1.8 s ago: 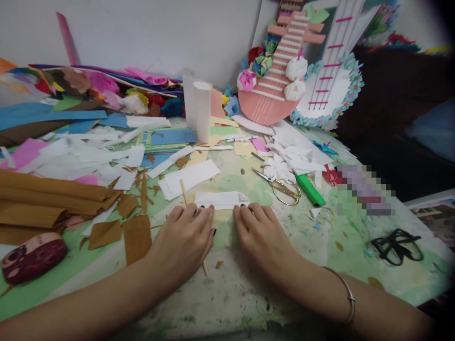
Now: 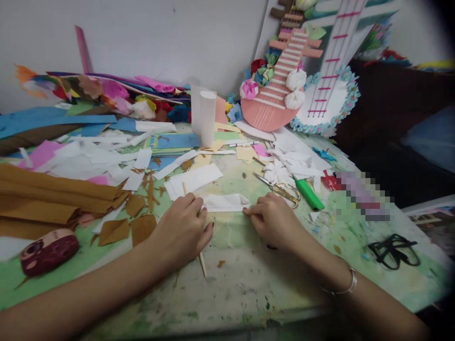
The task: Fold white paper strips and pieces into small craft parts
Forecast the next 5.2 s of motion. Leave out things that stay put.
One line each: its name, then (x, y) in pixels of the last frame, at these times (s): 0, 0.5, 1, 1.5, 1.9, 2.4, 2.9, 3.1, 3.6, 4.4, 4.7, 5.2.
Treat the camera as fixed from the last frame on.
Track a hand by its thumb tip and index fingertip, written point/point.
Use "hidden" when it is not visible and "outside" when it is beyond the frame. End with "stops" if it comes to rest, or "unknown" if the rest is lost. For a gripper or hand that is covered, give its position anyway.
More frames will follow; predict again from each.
folded white paper strip: (225, 203) (224, 203) (223, 202) (211, 180) (222, 195) (223, 205) stops
left hand: (210, 220)/(202, 220) (209, 215)/(203, 220) (205, 211)/(201, 217) (204, 196)/(190, 173) (203, 201)/(198, 176) (203, 203)/(205, 203) (205, 207)/(209, 210) (204, 208)/(212, 210) (204, 214)/(211, 216) (210, 215)/(216, 211) (209, 214)/(212, 213) (209, 211)/(210, 211)
right hand: (253, 213)/(246, 218) (232, 185)/(220, 185) (204, 199)/(204, 195) (220, 157)/(216, 151) (246, 197)/(241, 193) (248, 210)/(241, 210) (248, 209)/(244, 211) (248, 209)/(245, 211) stops

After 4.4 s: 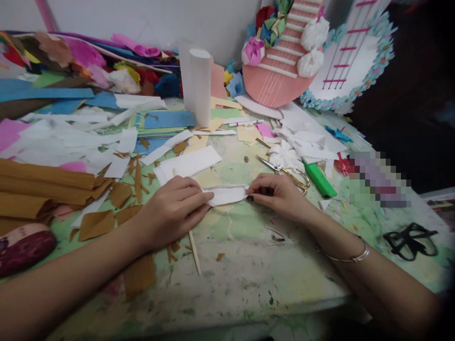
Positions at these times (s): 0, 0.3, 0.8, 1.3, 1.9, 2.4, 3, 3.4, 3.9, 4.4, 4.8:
left hand: (206, 205)/(213, 201) (206, 204)/(209, 202) (205, 201)/(206, 201) (204, 200)/(205, 204) (205, 195)/(201, 201) (205, 196)/(202, 200) (203, 195)/(211, 199) (215, 215)/(214, 207) (217, 217)/(224, 199) (215, 216)/(216, 200) (215, 217)/(224, 198)
right hand: (251, 197)/(248, 198) (251, 197)/(248, 198) (253, 197)/(249, 198) (254, 197)/(250, 197) (252, 197)/(250, 198) (251, 197)/(251, 198) (253, 198)/(240, 198) (247, 207)/(244, 212) (244, 213)/(232, 196) (248, 212)/(243, 210) (251, 217)/(242, 199)

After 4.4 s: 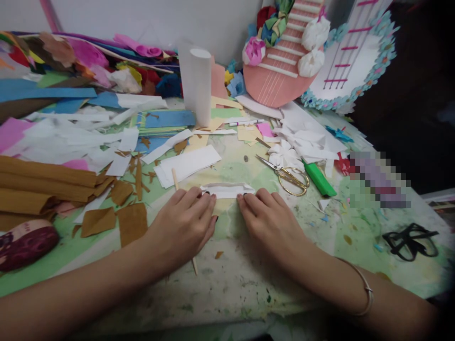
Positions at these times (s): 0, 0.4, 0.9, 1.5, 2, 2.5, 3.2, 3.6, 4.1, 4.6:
left hand: (214, 215)/(215, 199) (215, 215)/(224, 197) (214, 212)/(214, 199) (206, 204)/(213, 199) (207, 202)/(212, 198) (207, 199)/(212, 199) (210, 194)/(213, 196) (206, 187)/(204, 190) (208, 186)/(211, 187) (208, 189)/(204, 191)
right hand: (247, 211)/(242, 209) (250, 216)/(241, 198) (251, 209)/(245, 200) (253, 200)/(248, 204) (252, 197)/(244, 200) (248, 196)/(245, 201) (250, 191)/(241, 193) (248, 186)/(245, 188) (247, 186)/(243, 185) (249, 190)/(247, 190)

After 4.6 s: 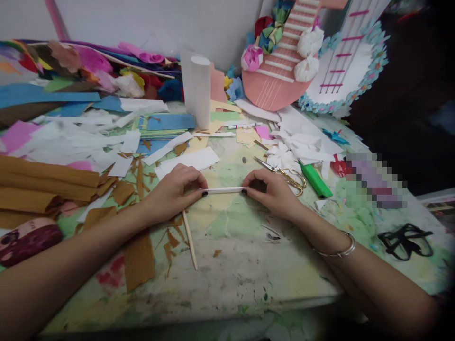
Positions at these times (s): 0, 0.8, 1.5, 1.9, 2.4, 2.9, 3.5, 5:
left hand: (207, 189)/(203, 191) (201, 187)/(203, 187) (212, 196)/(219, 191) (210, 200)/(223, 193) (212, 204)/(221, 195) (208, 208)/(219, 195) (201, 212)/(215, 195) (195, 220)/(201, 191)
right hand: (246, 191)/(245, 190) (248, 190)/(240, 191) (243, 190)/(240, 191) (242, 188)/(240, 191) (235, 196)/(225, 190) (221, 222)/(222, 194) (220, 232)/(233, 195) (248, 201)/(240, 189)

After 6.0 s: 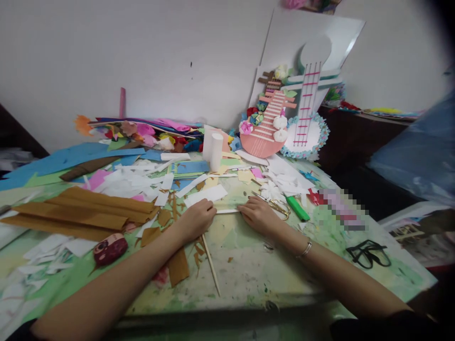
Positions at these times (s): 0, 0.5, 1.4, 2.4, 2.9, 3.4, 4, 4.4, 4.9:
folded white paper strip: (227, 211) (225, 181) (224, 176) stops
left hand: (212, 213)/(211, 219) (214, 178)/(212, 179) (211, 178)/(211, 182) (213, 178)/(213, 180) (210, 176)/(209, 180) (211, 178)/(213, 179) (212, 178)/(211, 181) (214, 201)/(210, 203) (209, 198)/(208, 192)
right hand: (242, 212)/(239, 213) (241, 179)/(235, 179) (238, 177)/(234, 179) (235, 178)/(235, 180) (236, 176)/(236, 179) (235, 178)/(235, 181) (237, 180)/(233, 179) (237, 198)/(230, 188) (232, 209)/(225, 198)

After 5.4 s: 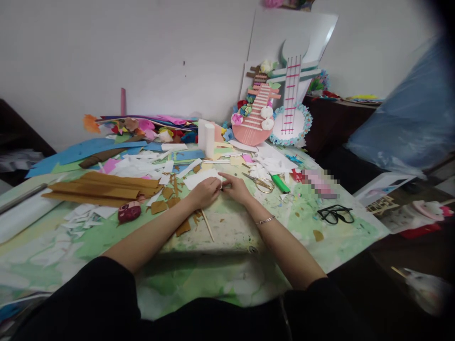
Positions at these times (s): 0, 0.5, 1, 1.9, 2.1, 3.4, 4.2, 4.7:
white rectangular paper piece: (207, 179) (214, 182) (221, 192) (220, 202) stops
left hand: (217, 188)/(219, 190) (218, 190)/(221, 188) (211, 192)/(215, 194) (214, 203)/(217, 204) (215, 205)/(218, 206) (217, 212)/(217, 212) stops
right hand: (225, 189)/(216, 174) (224, 187)/(220, 186) (227, 191)/(222, 182) (230, 200)/(222, 202) (230, 202)/(220, 202) (225, 209)/(220, 210) (224, 210)/(223, 210) (225, 207)/(224, 210)

